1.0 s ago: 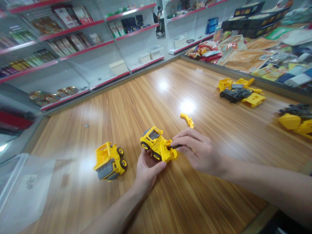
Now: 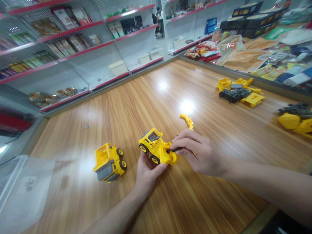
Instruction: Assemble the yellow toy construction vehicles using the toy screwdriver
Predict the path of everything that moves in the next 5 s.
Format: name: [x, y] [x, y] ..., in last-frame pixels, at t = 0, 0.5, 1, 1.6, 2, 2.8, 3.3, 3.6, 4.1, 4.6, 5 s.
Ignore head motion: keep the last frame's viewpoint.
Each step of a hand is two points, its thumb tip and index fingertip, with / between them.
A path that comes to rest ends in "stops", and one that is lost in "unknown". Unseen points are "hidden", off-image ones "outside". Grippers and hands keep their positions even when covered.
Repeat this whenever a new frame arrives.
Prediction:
yellow toy excavator truck body: [157, 147] [156, 147] [157, 148] [164, 157] [161, 154] [164, 154] [166, 149] [158, 153] [155, 159] [160, 168] [160, 168]
black toy screwdriver: [176, 149] [177, 149] [185, 137] hidden hidden hidden [190, 150] [192, 131] hidden hidden hidden
gray toy cab roof: [182, 138] [182, 138] [182, 138] [182, 138] [182, 138] [182, 138] [182, 138] [182, 138] [182, 142] [179, 147] [181, 149]
left hand: [164, 163]/[154, 145] [161, 161]/[154, 146] [158, 165]/[155, 149] [156, 155]/[162, 152] [155, 154]/[161, 151] [159, 157]/[162, 152] [163, 161]/[160, 152] [151, 152]/[160, 146] [148, 149]/[164, 148] [150, 151]/[170, 152] [151, 152]/[170, 151]
right hand: [180, 150]/[172, 149] [180, 150]/[172, 150] [183, 141]/[179, 131] [184, 168]/[165, 162] [179, 165]/[168, 153] [173, 172]/[177, 156] [173, 162]/[187, 152] [185, 130]/[186, 134] [182, 138]/[186, 139] [182, 144]/[183, 145] [181, 144]/[182, 142]

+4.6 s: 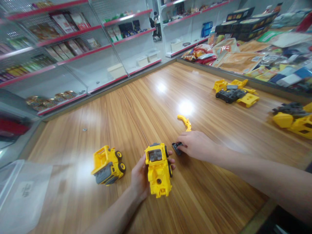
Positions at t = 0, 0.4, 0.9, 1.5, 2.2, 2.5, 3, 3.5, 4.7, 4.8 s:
yellow toy excavator truck body: [158, 170] [158, 169] [158, 170] [159, 170] [167, 181] [169, 183] [165, 176] [164, 172] [165, 180] [165, 180]
black toy screwdriver: hidden hidden hidden hidden [188, 146] [187, 150] [187, 145] [189, 145] [184, 154] [184, 154]
gray toy cab roof: [177, 148] [178, 150] [180, 151] [179, 147] [176, 158] [171, 160] [172, 156] [170, 149] [167, 162] [167, 162]
left hand: [148, 152]/[168, 153] [150, 153]/[168, 152] [150, 154]/[168, 152] [151, 155]/[166, 150] [159, 164]/[166, 155] [161, 167]/[166, 158] [157, 161]/[162, 151] [157, 160]/[158, 148] [164, 173]/[162, 154] [164, 173]/[161, 155]
right hand: [180, 145]/[181, 146] [179, 145]/[180, 143] [183, 157]/[181, 151] [183, 152]/[182, 152] [176, 154]/[165, 151] [175, 158]/[162, 156] [173, 158]/[172, 153] [173, 151]/[177, 154] [171, 164]/[178, 161] [171, 164]/[178, 161]

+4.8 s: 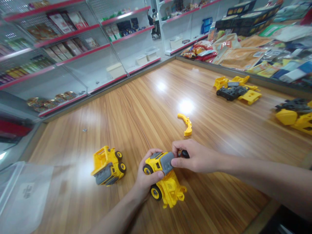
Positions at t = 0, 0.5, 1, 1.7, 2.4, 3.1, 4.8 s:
yellow toy excavator truck body: [165, 180] [163, 186] [160, 184] [161, 184] [161, 182] [160, 185] [173, 172]
gray toy cab roof: [167, 162] [164, 168] [165, 161] [166, 161] [163, 158] [168, 159] [162, 150]
left hand: [164, 174]/[161, 154] [159, 180]/[162, 156] [156, 164]/[168, 156] [157, 165]/[166, 153] [157, 164]/[165, 158] [156, 163]/[167, 154] [147, 178]/[166, 155]
right hand: [171, 164]/[178, 161] [170, 174]/[175, 166] [168, 159]/[175, 159] [169, 162]/[175, 160] [168, 166]/[159, 153] [171, 163]/[174, 162] [174, 157]/[168, 157]

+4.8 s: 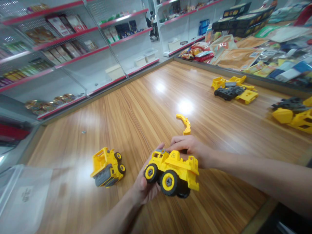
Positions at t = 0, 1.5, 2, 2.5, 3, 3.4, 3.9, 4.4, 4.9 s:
yellow toy excavator truck body: [172, 172] [171, 198] [172, 197] [173, 196] [173, 198] [172, 196] stops
black toy screwdriver: hidden [184, 156] [184, 151] [180, 156] [179, 158] [178, 160] [176, 155] stops
gray toy cab roof: [161, 150] [173, 172] [175, 172] [176, 174] [177, 175] [176, 174] stops
left hand: [147, 178]/[165, 155] [154, 188]/[174, 169] [154, 185]/[174, 168] [155, 186]/[174, 169] [155, 186]/[174, 170] [154, 181]/[173, 167] stops
right hand: [173, 157]/[167, 157] [172, 175]/[173, 173] [177, 148]/[176, 148] [175, 154]/[169, 156] [174, 157]/[170, 161] [179, 161]/[164, 158] [177, 157]/[165, 146] [178, 155]/[164, 145] [177, 158]/[165, 148]

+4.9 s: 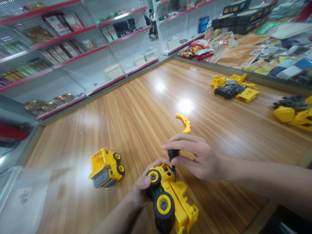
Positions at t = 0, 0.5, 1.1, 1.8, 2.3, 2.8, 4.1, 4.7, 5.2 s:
yellow toy excavator truck body: [170, 197] [170, 197] [169, 194] [170, 195] [172, 196] [178, 195] [177, 190] [170, 163] [163, 162]
gray toy cab roof: [175, 174] [175, 174] hidden hidden [175, 173] [176, 172] [174, 168] [157, 164] [151, 158]
yellow toy excavator arm: [185, 122] [185, 122] [185, 122] [185, 122] [185, 122] [185, 122] [185, 122] [185, 123] [184, 130]
left hand: [152, 181]/[170, 167] [151, 181]/[171, 167] [150, 177]/[169, 166] [151, 179]/[169, 166] [152, 180]/[171, 167] [160, 200]/[171, 168] [157, 190]/[171, 164] [163, 179]/[158, 154] [154, 181]/[161, 173]
right hand: [176, 159]/[163, 149] [178, 157]/[163, 151] [172, 159]/[165, 147] [174, 163]/[164, 149] [176, 157]/[162, 148] [171, 162]/[168, 150] [174, 159]/[164, 149] [190, 125]/[180, 120] [190, 132]/[184, 130]

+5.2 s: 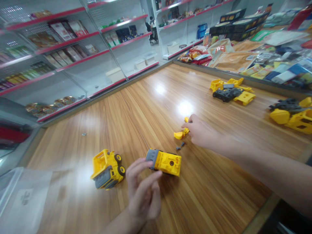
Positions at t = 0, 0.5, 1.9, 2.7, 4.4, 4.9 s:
yellow toy excavator truck body: [164, 162] [163, 160] [164, 163] [166, 168] [155, 192] [156, 187]
black toy screwdriver: hidden hidden [184, 158] [185, 147] hidden hidden
gray toy cab roof: [152, 158] [150, 153] [157, 149] [159, 174] [156, 198] [155, 200]
yellow toy excavator arm: [184, 131] [179, 131] [161, 157] [160, 154] hidden hidden
left hand: [155, 181]/[161, 172] [164, 177]/[173, 170] [167, 178]/[173, 171] [144, 176]/[144, 163] unknown
right hand: [190, 134]/[183, 131] [179, 129]/[176, 133] [172, 172]/[166, 166] [172, 149]/[166, 142] [161, 169]/[162, 168] [169, 191]/[156, 165]

